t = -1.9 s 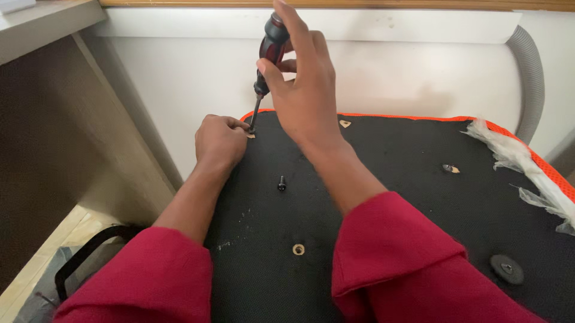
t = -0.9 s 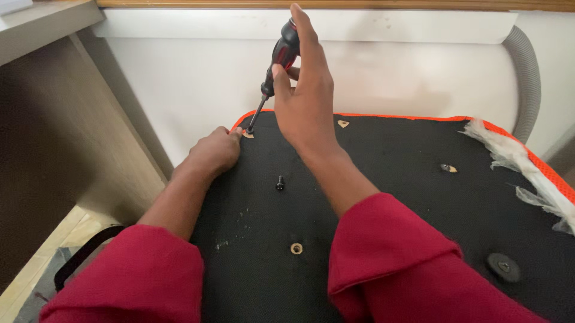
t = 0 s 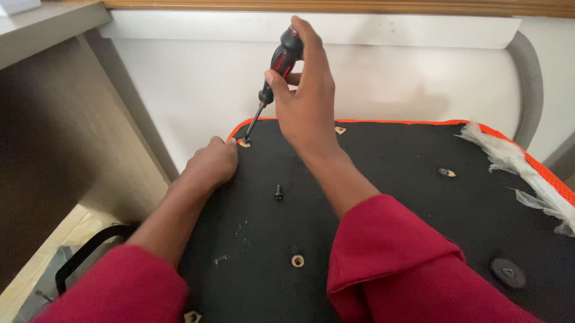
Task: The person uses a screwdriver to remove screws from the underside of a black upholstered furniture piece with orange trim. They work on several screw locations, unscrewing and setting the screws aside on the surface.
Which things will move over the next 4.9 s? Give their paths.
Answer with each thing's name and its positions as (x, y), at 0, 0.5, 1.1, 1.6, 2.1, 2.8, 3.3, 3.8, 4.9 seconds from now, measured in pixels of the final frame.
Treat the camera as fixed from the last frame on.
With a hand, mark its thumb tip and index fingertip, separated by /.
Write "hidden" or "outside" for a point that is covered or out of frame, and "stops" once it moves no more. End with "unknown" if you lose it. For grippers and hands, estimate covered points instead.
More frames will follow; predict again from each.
black and red screwdriver: (272, 83) (270, 84) (276, 87) (271, 85) (276, 83) (268, 89) (273, 96) (273, 95) (257, 102)
left hand: (230, 140)/(219, 149) (232, 128)/(222, 147) (232, 131)/(224, 151) (223, 133)/(226, 134) (224, 136)/(217, 144) (230, 134)/(220, 149) (233, 135)/(221, 149) (231, 134)/(221, 129) (232, 139)/(232, 132)
right hand: (272, 78)/(297, 24) (277, 77)/(299, 27) (291, 74)/(311, 27) (277, 79)/(301, 26) (283, 79)/(313, 31) (276, 84)/(300, 39) (282, 100)/(309, 56) (277, 91)/(304, 50) (259, 101)/(276, 63)

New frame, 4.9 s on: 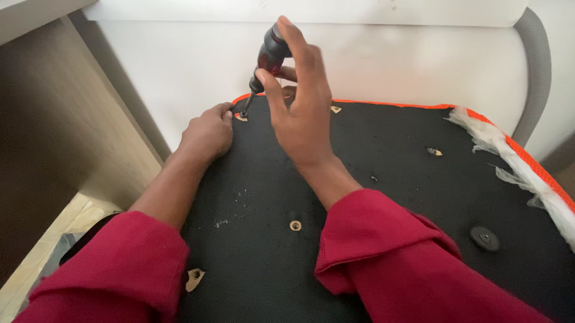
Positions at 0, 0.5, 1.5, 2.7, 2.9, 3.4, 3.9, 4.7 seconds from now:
black and red screwdriver: (261, 72) (264, 68) (265, 71) (273, 75) (275, 75) (273, 75) (260, 64) (260, 67)
right hand: (263, 72)/(283, 30) (269, 66)/(286, 20) (266, 69)/(287, 24) (278, 71)/(304, 27) (277, 70)/(306, 27) (278, 73)/(304, 26) (252, 57)/(271, 7) (249, 61)/(275, 15)

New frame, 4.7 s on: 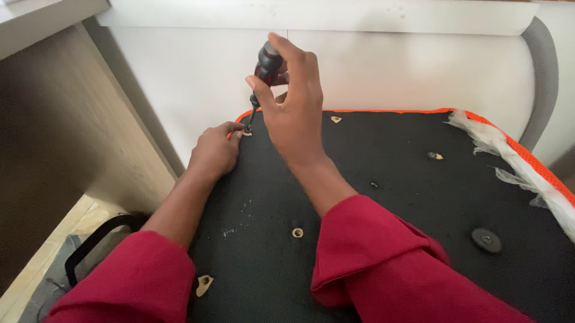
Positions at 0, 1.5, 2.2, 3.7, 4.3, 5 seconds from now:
black and red screwdriver: (261, 84) (245, 87) (339, 118) (325, 161) stops
left hand: (237, 133)/(240, 129) (238, 131)/(241, 127) (246, 134)/(246, 128) (250, 131)/(243, 131) stops
right hand: (250, 79)/(271, 38) (236, 72)/(244, 29) (370, 71)/(369, 68) (315, 115)/(319, 108) stops

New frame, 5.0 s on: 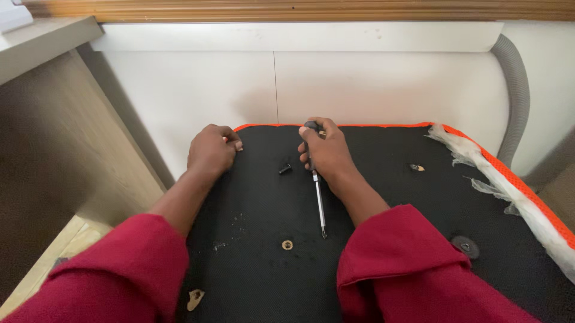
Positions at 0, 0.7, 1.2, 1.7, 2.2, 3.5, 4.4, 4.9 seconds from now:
black and red screwdriver: (315, 175) (331, 173) (319, 188) (328, 251) stops
black chair seat with orange trim: (347, 212) (329, 232) stops
left hand: (241, 142)/(239, 143) (324, 176)/(322, 156) (274, 154)/(280, 148) (266, 140)/(263, 133) (284, 137)/(285, 137) (299, 162)/(293, 145) (289, 142)/(306, 136) (288, 155)/(299, 152)
right hand: (303, 130)/(305, 123) (334, 120)/(337, 121) (305, 135)/(308, 126) (264, 163)/(272, 132) (287, 145)/(287, 139) (318, 138)/(321, 139) (312, 117)/(308, 94) (322, 134)/(320, 129)

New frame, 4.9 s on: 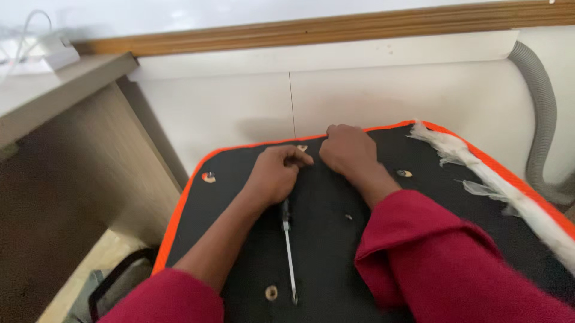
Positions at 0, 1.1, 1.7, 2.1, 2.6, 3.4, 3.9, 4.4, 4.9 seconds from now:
left hand: (296, 164)/(307, 161) (289, 149)/(295, 149) (291, 153)/(287, 136) (293, 154)/(288, 139) (295, 156)/(290, 141) (294, 158)/(295, 147) (292, 155)/(295, 148) stops
right hand: (331, 144)/(331, 139) (317, 158)/(309, 148) (296, 145)/(298, 138) (294, 143)/(292, 136) (301, 139)/(303, 133) (306, 129)/(310, 129) (300, 132)/(301, 129) stops

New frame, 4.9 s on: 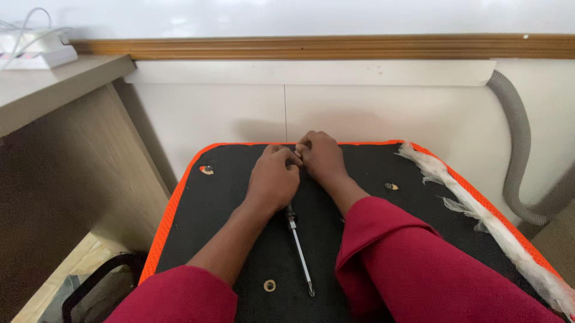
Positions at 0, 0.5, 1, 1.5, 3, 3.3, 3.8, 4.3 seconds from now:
left hand: (293, 167)/(297, 164) (292, 166)/(298, 168) (293, 167)/(295, 169) (292, 167)/(297, 171) (290, 177)/(295, 181) (287, 175)/(295, 179) (280, 175)/(287, 181) (278, 168)/(281, 174)
right hand: (297, 145)/(302, 146) (299, 148)/(296, 142) (295, 148)/(303, 146) (295, 145)/(303, 141) (302, 161)/(311, 160) (307, 158)/(310, 160) (299, 157)/(306, 155) (294, 155)/(299, 150)

